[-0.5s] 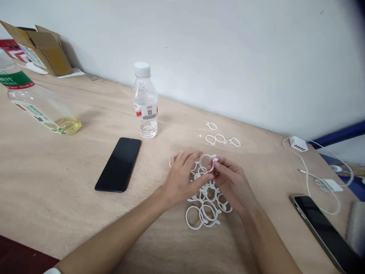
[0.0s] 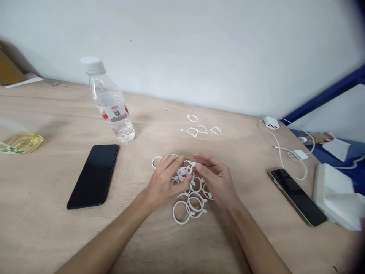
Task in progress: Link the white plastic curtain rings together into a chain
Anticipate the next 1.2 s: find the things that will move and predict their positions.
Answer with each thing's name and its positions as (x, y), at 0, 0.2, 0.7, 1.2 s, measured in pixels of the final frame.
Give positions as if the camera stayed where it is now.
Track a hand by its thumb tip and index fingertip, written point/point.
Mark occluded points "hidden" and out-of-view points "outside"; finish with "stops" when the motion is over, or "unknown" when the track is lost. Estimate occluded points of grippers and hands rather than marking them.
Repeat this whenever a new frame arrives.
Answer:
white plastic curtain ring: (192, 132) (192, 132) (192, 132) (185, 144)
left hand: (189, 172)/(191, 160) (189, 171)/(190, 162) (185, 172)/(189, 158) (184, 164)/(183, 148)
right hand: (194, 165)/(192, 160) (193, 165)/(189, 163) (195, 139)/(195, 137) (192, 146)/(192, 152)

